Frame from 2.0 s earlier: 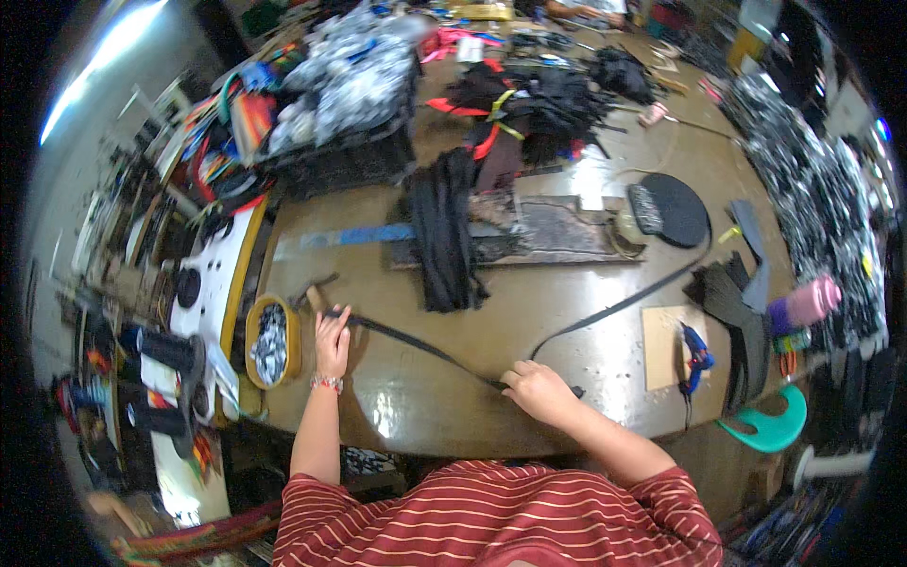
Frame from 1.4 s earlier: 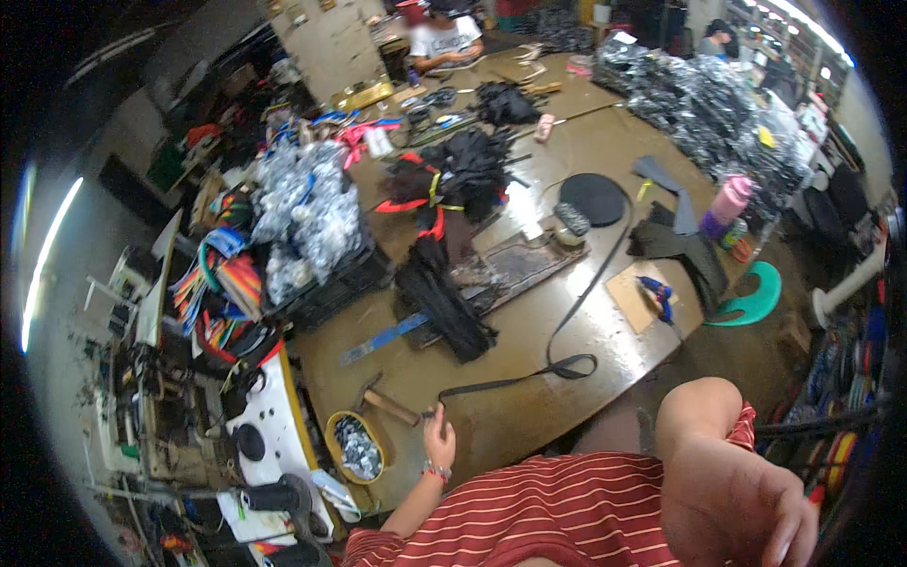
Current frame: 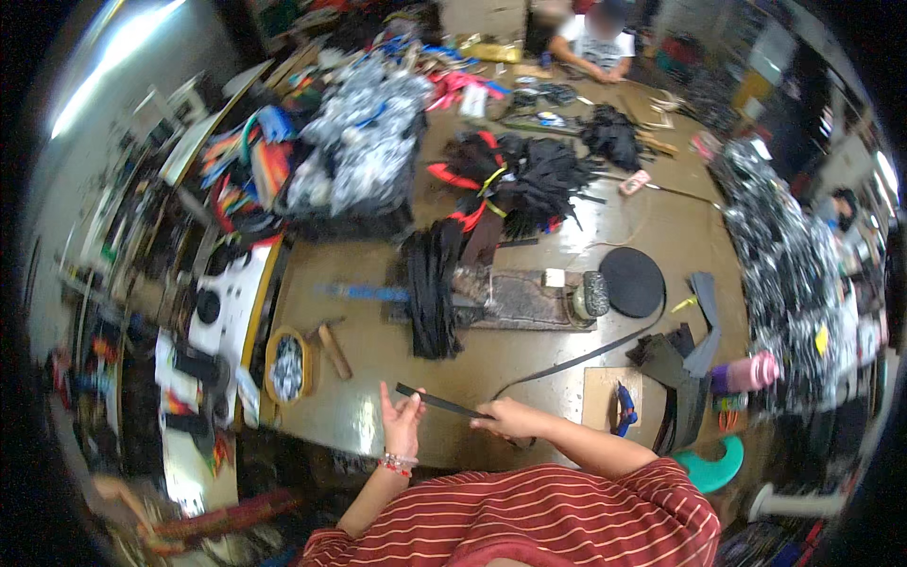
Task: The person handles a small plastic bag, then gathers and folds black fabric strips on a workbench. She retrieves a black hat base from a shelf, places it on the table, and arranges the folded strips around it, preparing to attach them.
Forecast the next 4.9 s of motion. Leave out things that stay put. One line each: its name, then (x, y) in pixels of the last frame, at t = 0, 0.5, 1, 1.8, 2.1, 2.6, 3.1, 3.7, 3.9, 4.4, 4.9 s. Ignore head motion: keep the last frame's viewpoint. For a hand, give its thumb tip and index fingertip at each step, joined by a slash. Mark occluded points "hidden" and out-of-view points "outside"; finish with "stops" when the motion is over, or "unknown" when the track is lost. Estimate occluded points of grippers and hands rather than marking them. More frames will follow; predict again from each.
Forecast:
long black webbing strap: (453, 407) (406, 378) (436, 297) (526, 342) (465, 341) (428, 300) (435, 303) (419, 328) (418, 309) (429, 301) (553, 338)
left hand: (416, 398)/(387, 380) (366, 355)/(363, 360) (355, 294)/(353, 299) (345, 298)/(345, 302) (418, 304)/(418, 305) (352, 298)/(350, 305) (350, 300)/(344, 304) (388, 314)/(389, 319) (349, 301)/(350, 307) (351, 303)/(342, 310) (399, 309)/(400, 307)
right hand: (472, 423)/(484, 424) (443, 406)/(450, 399) (512, 302)/(524, 295) (521, 295)/(525, 301) (446, 316)/(454, 314) (513, 296)/(521, 292) (521, 303)/(527, 307) (440, 339)/(447, 331) (499, 322)/(507, 314) (513, 294)/(521, 295) (500, 310)/(501, 315)

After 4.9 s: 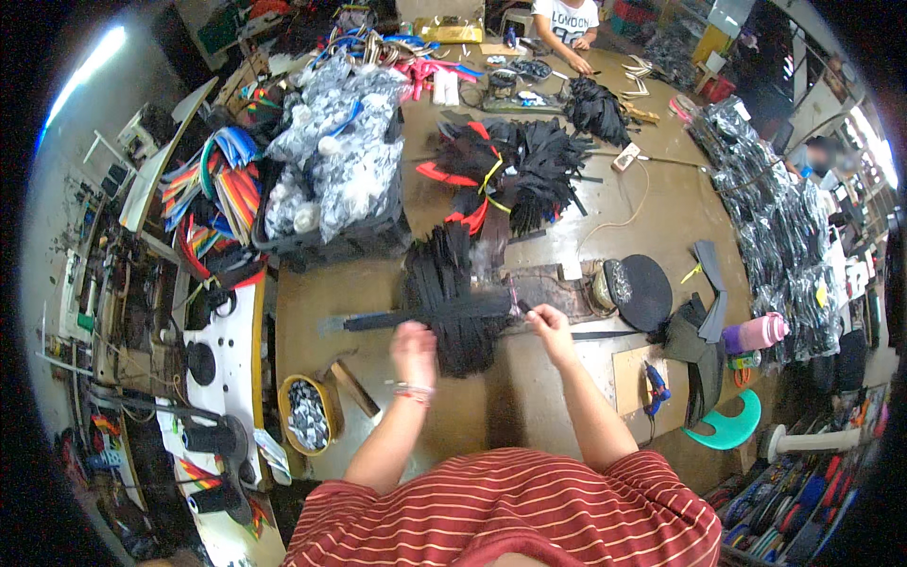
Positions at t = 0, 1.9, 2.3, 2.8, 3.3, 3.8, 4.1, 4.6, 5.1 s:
long black webbing strap: (584, 335) (590, 347) (590, 347) (590, 347) (590, 347) (594, 340) (579, 339) (623, 376) (588, 400)
small bunch of black webbing strips: (437, 310) (418, 339) (419, 314) (450, 301) (456, 311) stops
left hand: (416, 331)/(415, 328) (383, 321)/(381, 318) (396, 237)/(372, 245) (417, 203)/(408, 191) unknown
right hand: (525, 314)/(525, 318) (439, 350)/(444, 310) (434, 376)/(437, 386) (451, 353)/(441, 371) (452, 418)/(449, 424) (600, 345)/(600, 337) (596, 351)/(596, 345) (540, 417)/(538, 410) (586, 340)/(585, 338)

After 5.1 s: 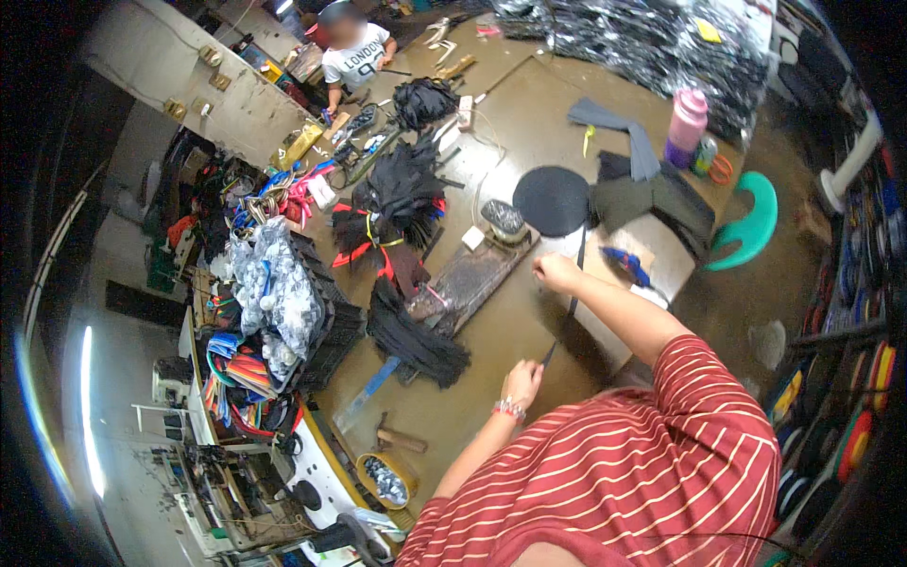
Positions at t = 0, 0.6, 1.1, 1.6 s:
roll of black webbing: (551, 200) (537, 152) (519, 137) (519, 137)
long black webbing strap: (564, 323) (556, 266) (535, 267) (533, 300)
left hand: (542, 369)/(536, 372) (552, 326)/(546, 329) (508, 404)/(499, 405) (503, 446)/(499, 440)
right hand: (539, 275)/(539, 273) (536, 204)/(534, 191) outside unknown

